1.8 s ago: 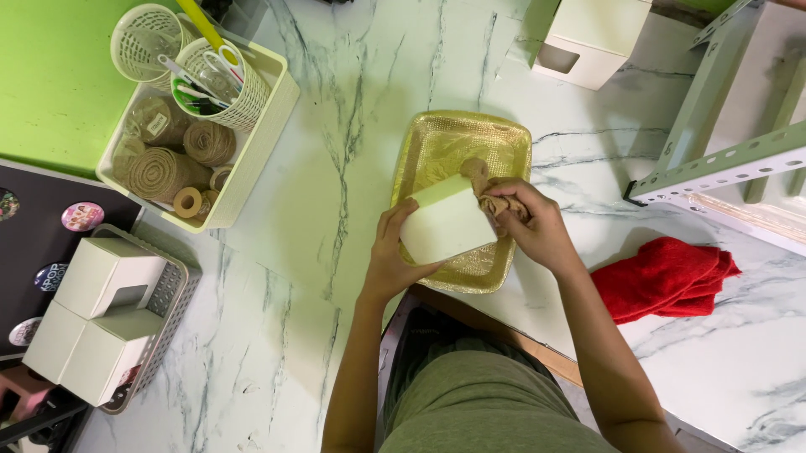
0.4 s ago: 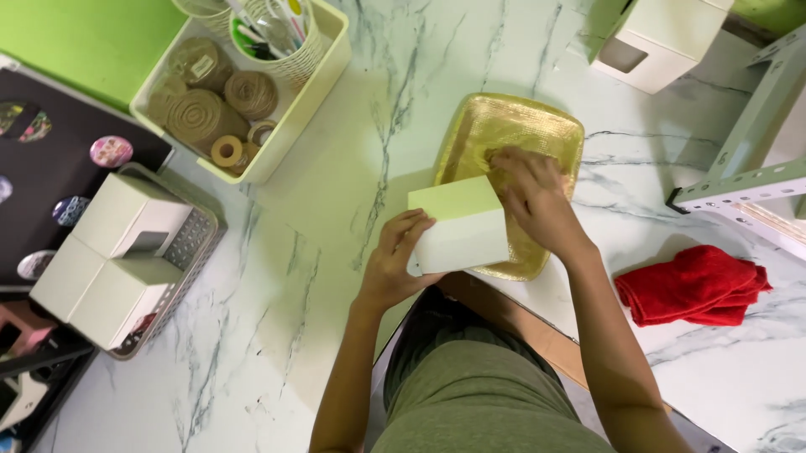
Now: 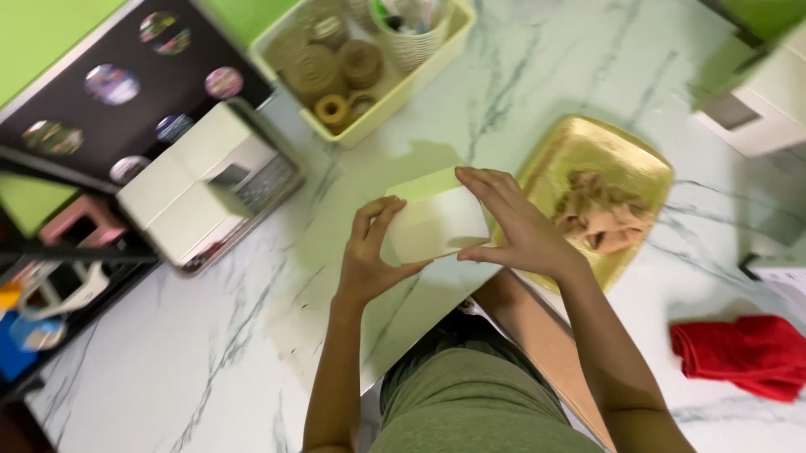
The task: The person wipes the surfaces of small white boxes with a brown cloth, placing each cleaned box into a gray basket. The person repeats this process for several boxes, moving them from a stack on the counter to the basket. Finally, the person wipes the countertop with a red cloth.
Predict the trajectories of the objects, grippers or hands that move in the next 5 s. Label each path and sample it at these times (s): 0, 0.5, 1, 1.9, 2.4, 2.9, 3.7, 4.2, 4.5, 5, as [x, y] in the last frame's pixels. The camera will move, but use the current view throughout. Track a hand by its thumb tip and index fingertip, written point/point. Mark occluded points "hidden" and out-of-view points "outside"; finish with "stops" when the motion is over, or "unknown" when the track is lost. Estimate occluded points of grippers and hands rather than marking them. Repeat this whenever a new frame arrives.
small white box: [437, 216] [271, 193] [216, 159] [228, 165] [225, 163] [232, 169] stops
left hand: [424, 258]/[400, 203] [266, 238]/[205, 189] [216, 200]/[151, 152] [221, 204]/[161, 160] [221, 204]/[161, 163] [221, 206]/[166, 165] [220, 209]/[161, 163] [221, 210]/[165, 164] [223, 206]/[162, 164] [227, 203]/[174, 162]
right hand: [460, 248]/[457, 172] [301, 211]/[251, 144] [240, 171]/[185, 114] [251, 177]/[205, 125] [250, 170]/[206, 128] [253, 177]/[212, 131] [198, 159]/[147, 126] [198, 159]/[155, 133] [189, 156]/[151, 137] [226, 158]/[191, 129]

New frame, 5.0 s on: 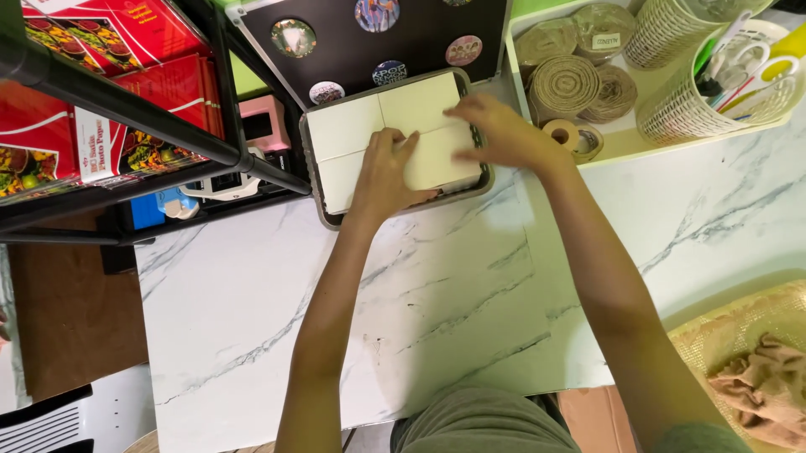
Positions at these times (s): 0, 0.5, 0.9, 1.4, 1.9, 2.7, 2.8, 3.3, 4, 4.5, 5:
brown cloth: [763, 386] [763, 386] [763, 386] [763, 386] [763, 386] [763, 386] [763, 386] [768, 421] outside outside outside
left hand: [432, 194]/[416, 135] [443, 197]/[424, 137] [446, 185]/[412, 130] [443, 173]/[406, 125] [439, 170]/[402, 122] [547, 283]/[557, 249] [584, 326]/[599, 301] [686, 379]/[732, 363] outside outside outside
right hand: [458, 155]/[448, 112] [474, 186]/[453, 132] [464, 185]/[451, 128] [455, 121]/[464, 87] [453, 122]/[461, 86] [590, 304]/[613, 272] [641, 346]/[671, 319] [721, 419]/[760, 406] outside outside outside

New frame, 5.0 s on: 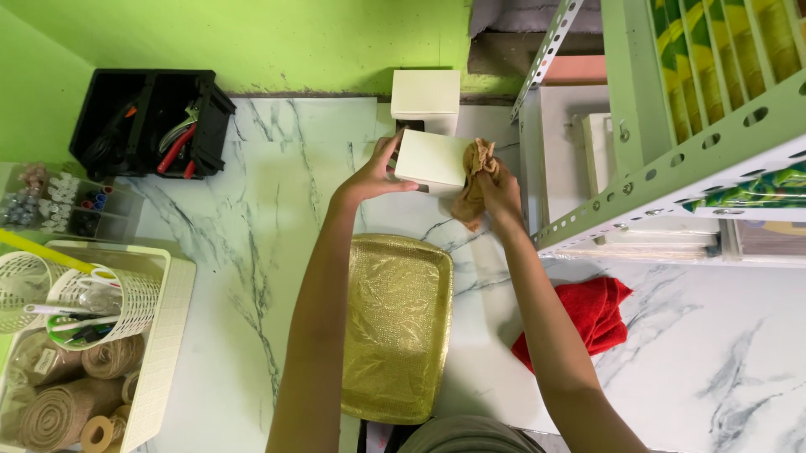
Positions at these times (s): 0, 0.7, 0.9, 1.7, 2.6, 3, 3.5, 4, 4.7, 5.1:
small white box: [432, 161] [446, 171] [419, 205] [394, 289] [381, 274] [384, 287] [381, 286] [370, 295] stops
small white box: [426, 98] [426, 98] [426, 98] [426, 98] [426, 98] [426, 98] [426, 98] [426, 98] [425, 106] [410, 135]
brown cloth: [476, 180] [419, 187] [456, 168] [453, 259] [461, 298] [451, 315] [448, 311] [433, 245] [447, 128] [441, 130]
left hand: [418, 189]/[404, 125] [428, 205]/[400, 173] [437, 241]/[383, 200] [367, 322]/[348, 283] [374, 302]/[341, 253] [370, 318]/[361, 253] [368, 310]/[362, 247] [389, 252]/[390, 214] [419, 131]/[397, 82] [422, 161]/[397, 114]
right hand: [481, 170]/[481, 158] [431, 220]/[418, 195] [462, 183]/[461, 151] [443, 242]/[433, 235] [452, 282]/[452, 266] [415, 316]/[425, 273] [414, 313]/[426, 271] [427, 247]/[430, 223] [451, 119]/[457, 95] [437, 147]/[434, 123]

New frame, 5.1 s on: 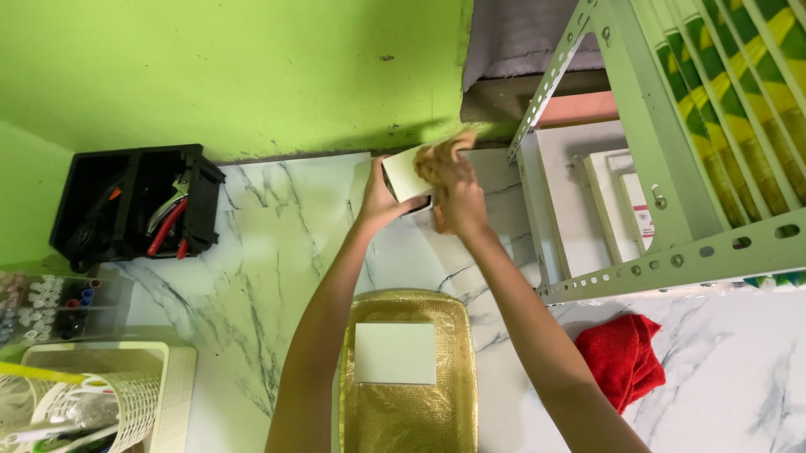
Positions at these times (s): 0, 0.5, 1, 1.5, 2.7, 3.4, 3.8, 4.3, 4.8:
small white box: [411, 174] [403, 234] [411, 316] [426, 362] [400, 401] [400, 386] [411, 393] outside outside
brown cloth: [442, 166] [439, 211] [482, 321] [496, 331] [516, 384] stops
left hand: [427, 199]/[395, 155] [422, 250]/[370, 200] [383, 331]/[354, 266] [398, 405]/[365, 326] [396, 446]/[353, 356] [398, 435]/[359, 358] outside/[367, 373] outside outside
right hand: [441, 183]/[434, 161] [442, 177]/[429, 146] [491, 270]/[475, 244] [515, 309]/[506, 282] [422, 442]/[434, 349] [417, 428]/[439, 350] [428, 450]/[452, 358] [432, 294]/[423, 286] [436, 303]/[425, 291]

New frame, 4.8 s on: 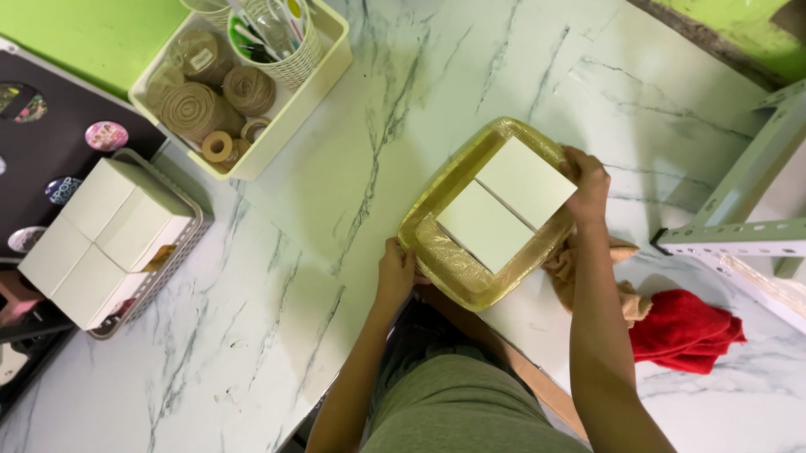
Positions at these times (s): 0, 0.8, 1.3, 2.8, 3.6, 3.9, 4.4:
brown cloth: [573, 277] [573, 277] [573, 277] [612, 248] [554, 288] [472, 302] outside
red cloth: [684, 331] [684, 331] [684, 331] [684, 331] [664, 290] [512, 297] [367, 450]
gold tray: [491, 214] [363, 257] [272, 298] [243, 308] stops
left hand: [414, 246]/[409, 242] [291, 303]/[288, 297] [211, 359]/[200, 357] [494, 303]/[502, 300] [519, 288]/[514, 273] [464, 315]/[443, 283] outside/[319, 441]
right hand: [563, 164]/[564, 146] [425, 196]/[423, 181] [325, 235]/[315, 220] [578, 273]/[607, 240] [636, 301]/[647, 276] [535, 325]/[534, 300] outside/[334, 440]

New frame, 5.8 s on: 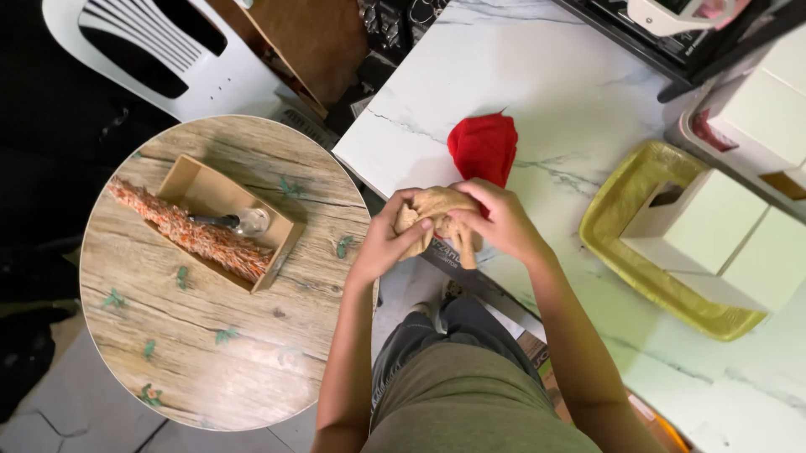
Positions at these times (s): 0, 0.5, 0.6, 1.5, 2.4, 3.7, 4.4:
brown cloth: [438, 219] [480, 220] [491, 220] [449, 130] [427, 107] [408, 138] [412, 133]
left hand: [432, 223]/[425, 194] [465, 226]/[471, 194] [476, 226]/[477, 191] [375, 161]/[360, 149] [383, 167]/[377, 158] [363, 143]/[349, 134] [379, 141]/[371, 112]
right hand: [448, 217]/[450, 192] [497, 231]/[480, 178] [487, 234]/[466, 187] [526, 12]/[526, 39] [514, 84]/[521, 73] [425, 90]/[417, 79] [395, 129]/[396, 120]

